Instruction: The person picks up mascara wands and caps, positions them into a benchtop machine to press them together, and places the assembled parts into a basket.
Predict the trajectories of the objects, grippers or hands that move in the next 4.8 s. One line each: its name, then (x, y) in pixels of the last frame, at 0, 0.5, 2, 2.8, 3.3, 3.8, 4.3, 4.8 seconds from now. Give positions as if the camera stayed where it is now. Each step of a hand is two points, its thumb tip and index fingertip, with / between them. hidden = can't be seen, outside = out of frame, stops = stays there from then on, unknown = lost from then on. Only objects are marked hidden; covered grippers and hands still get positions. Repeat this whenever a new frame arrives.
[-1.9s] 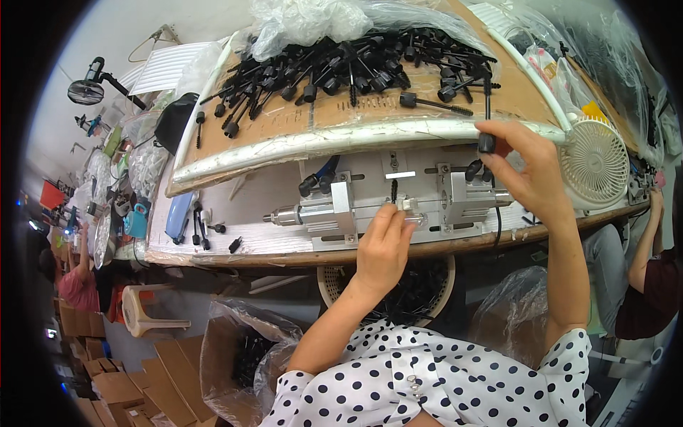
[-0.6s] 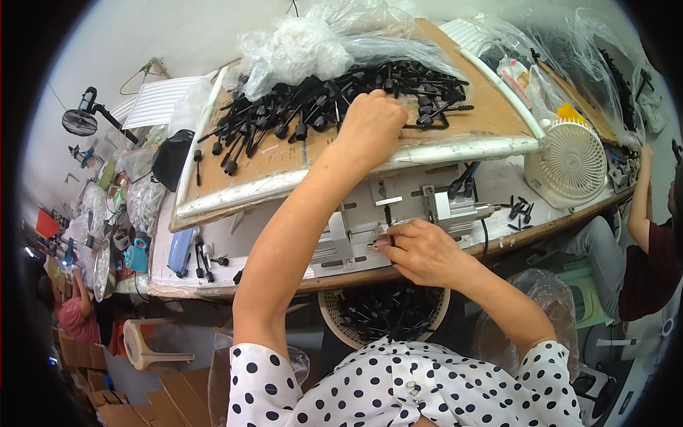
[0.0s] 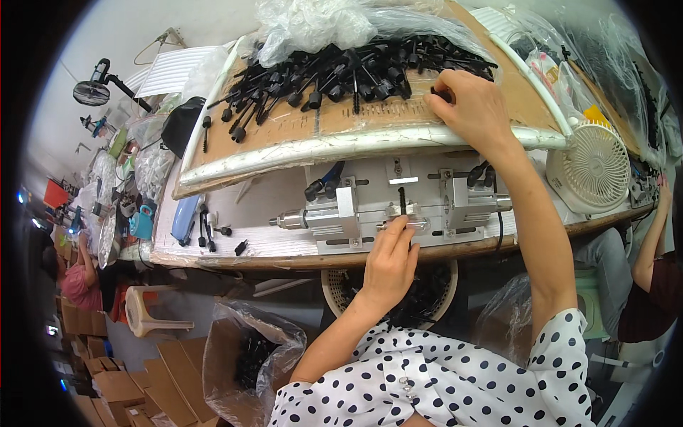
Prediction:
black mascara wand: (443, 94) (437, 204) (403, 206) hidden hidden hidden hidden hidden
black mascara wand: hidden hidden (374, 215) (399, 225) (402, 200) hidden hidden hidden
black mascara wand: hidden hidden (448, 89) (436, 79) (455, 124) (408, 213) (401, 204) hidden
black mascara wand: hidden hidden (314, 94) (314, 94) (314, 94) (314, 94) (293, 93) (404, 205)
left hand: (413, 248)/(409, 231) (409, 219)/(406, 199) (381, 251)/(377, 240) (401, 260)/(399, 245) (415, 242)/(412, 226) (328, 134)/(319, 128) (292, 106)/(290, 99) (409, 241)/(405, 239)
right hand: (429, 97)/(445, 90) (431, 258)/(442, 229) (404, 245)/(407, 240) (420, 96)/(435, 93) (436, 133)/(447, 120) (413, 258)/(409, 241) (401, 248)/(403, 237) (468, 81)/(463, 77)

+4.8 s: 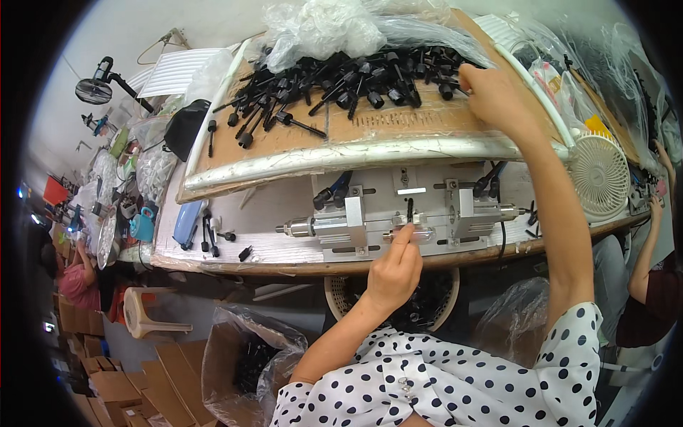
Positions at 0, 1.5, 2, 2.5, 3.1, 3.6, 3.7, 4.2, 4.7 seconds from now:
black mascara wand: (461, 83) (408, 209) hidden hidden hidden hidden hidden hidden hidden
black mascara wand: (300, 124) (334, 165) (410, 209) (416, 229) hidden hidden hidden hidden hidden
black mascara wand: hidden (467, 95) (462, 100) (462, 202) (408, 212) hidden hidden hidden hidden
black mascara wand: hidden hidden hidden hidden (345, 73) (303, 115) (305, 119) (299, 201) (371, 240)
black mascara wand: hidden hidden (433, 82) (433, 82) (433, 82) (433, 82) (434, 79) (425, 215) (411, 213)
left hand: (414, 249)/(410, 247) (320, 197)/(317, 188) (417, 256)/(416, 237) (427, 281)/(424, 261) (367, 71)/(333, 85) (327, 110)/(322, 112) (323, 111)/(319, 108) (316, 223)/(311, 195) (370, 270)/(372, 253)
right hand: (474, 92)/(470, 88) (409, 264)/(407, 248) (479, 97)/(466, 86) (463, 247)/(455, 213) (411, 254)/(407, 241) (431, 143)/(431, 122) (428, 92)/(430, 80) (439, 258)/(432, 242) (418, 259)/(408, 245)

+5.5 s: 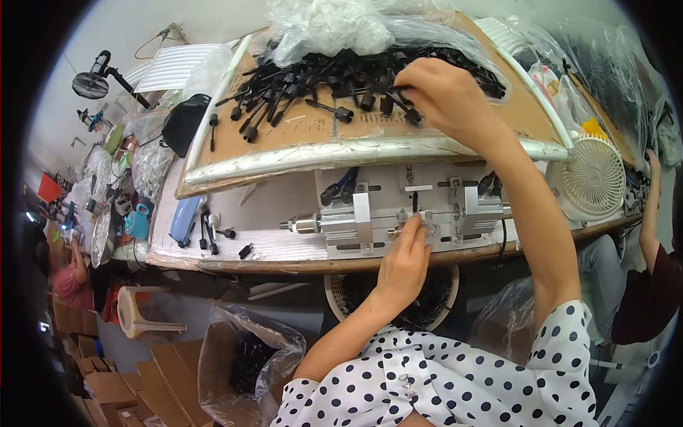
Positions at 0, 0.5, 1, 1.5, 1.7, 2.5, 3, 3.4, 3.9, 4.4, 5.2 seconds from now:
black mascara wand: (415, 205) (435, 278) hidden hidden hidden hidden hidden hidden hidden hidden hidden
black mascara wand: (401, 89) (441, 227) (412, 210) hidden hidden hidden hidden hidden hidden hidden hidden
black mascara wand: (331, 109) (331, 109) (325, 108) (416, 214) (415, 208) hidden hidden hidden hidden hidden hidden
black mascara wand: (403, 108) (403, 108) (403, 108) (408, 112) (417, 120) (420, 220) (416, 220) hidden hidden hidden hidden
black mascara wand: hidden hidden hidden hidden hidden (376, 98) (331, 139) (350, 138) (399, 235) (410, 205) hidden
black mascara wand: hidden hidden hidden hidden hidden hidden hidden hidden (382, 89) (478, 137) (421, 263)
black mascara wand: hidden hidden hidden hidden hidden hidden hidden (357, 119) (357, 119) (357, 119) (341, 121)
left hand: (427, 250)/(421, 230) (413, 252)/(409, 246) (337, 114)/(327, 104) (417, 256)/(418, 243) (421, 253)/(421, 236) (373, 103)/(374, 94) (355, 131)/(356, 122) (352, 163)/(351, 155) (403, 259)/(397, 250) (425, 248)/(422, 232) (340, 131)/(337, 125)
right hand: (408, 92)/(393, 80) (443, 274)/(445, 249) (414, 257)/(410, 242) (410, 119)/(399, 110) (416, 133)/(408, 114) (423, 261)/(421, 245) (413, 271)/(415, 255) (368, 126)/(366, 114) (391, 87)/(382, 75) (473, 190)/(469, 149) (433, 292)/(430, 268)

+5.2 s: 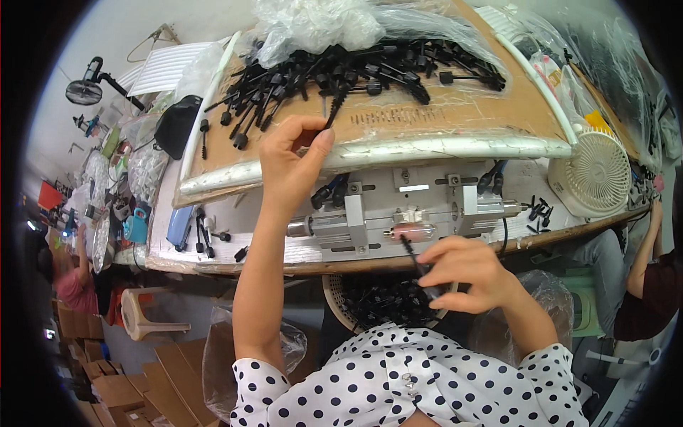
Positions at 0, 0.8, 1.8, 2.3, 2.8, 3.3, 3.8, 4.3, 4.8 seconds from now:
black mascara wand: (417, 267) (402, 254) hidden hidden hidden hidden hidden hidden hidden
black mascara wand: (330, 120) (312, 150) (409, 206) hidden hidden hidden hidden hidden hidden
black mascara wand: hidden hidden (477, 162) (407, 207) (412, 274) hidden hidden hidden hidden
black mascara wand: hidden (354, 88) (354, 88) (359, 87) (336, 114) (379, 168) (409, 208) hidden hidden
black mascara wand: hidden hidden (412, 101) (412, 101) (412, 101) (413, 87) (479, 192) (419, 218) (408, 206)
black mascara wand: hidden hidden hidden hidden hidden (336, 107) (336, 107) (336, 107) (320, 127)
left hand: (330, 131)/(327, 124) (328, 180)/(317, 165) (419, 255)/(418, 235) (374, 89)/(349, 80) (321, 108)/(329, 104) (357, 232)/(363, 204) (408, 261)/(413, 241) (341, 155)/(359, 138) (323, 143)/(328, 124)
right hand: (430, 296)/(426, 273) (419, 279)/(414, 257) (469, 195)/(466, 153) (409, 257)/(409, 244) (414, 262)/(417, 236) (420, 107)/(418, 96) (473, 250)/(473, 193) (424, 274)/(424, 252) (408, 255)/(406, 242)

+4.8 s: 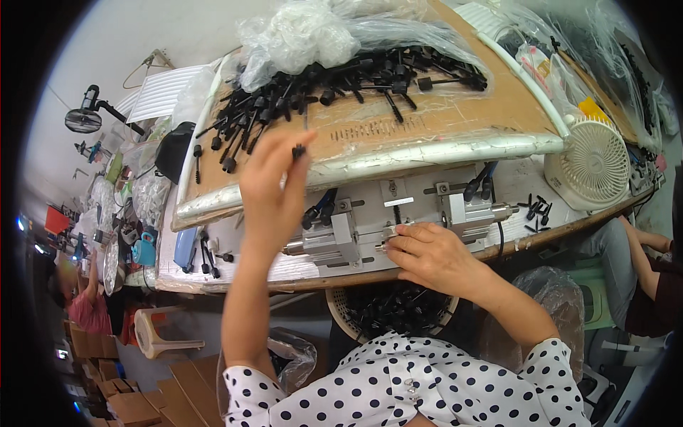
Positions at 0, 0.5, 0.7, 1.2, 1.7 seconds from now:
black mascara wand: hidden hidden (414, 234) (427, 273) hidden
black mascara wand: (298, 153) (403, 235) (402, 233) (404, 251) (397, 222)
black mascara wand: hidden (397, 103) (430, 117) (440, 121) (440, 123)
left hand: (305, 165)/(308, 147) (408, 268)/(407, 252) (418, 285)/(418, 269) (417, 306)/(420, 295) (408, 265)/(406, 250)
right hand: (401, 266)/(397, 254) (416, 97)/(410, 92) (440, 109)/(437, 107) (422, 125)/(441, 123) (420, 132)/(432, 121)

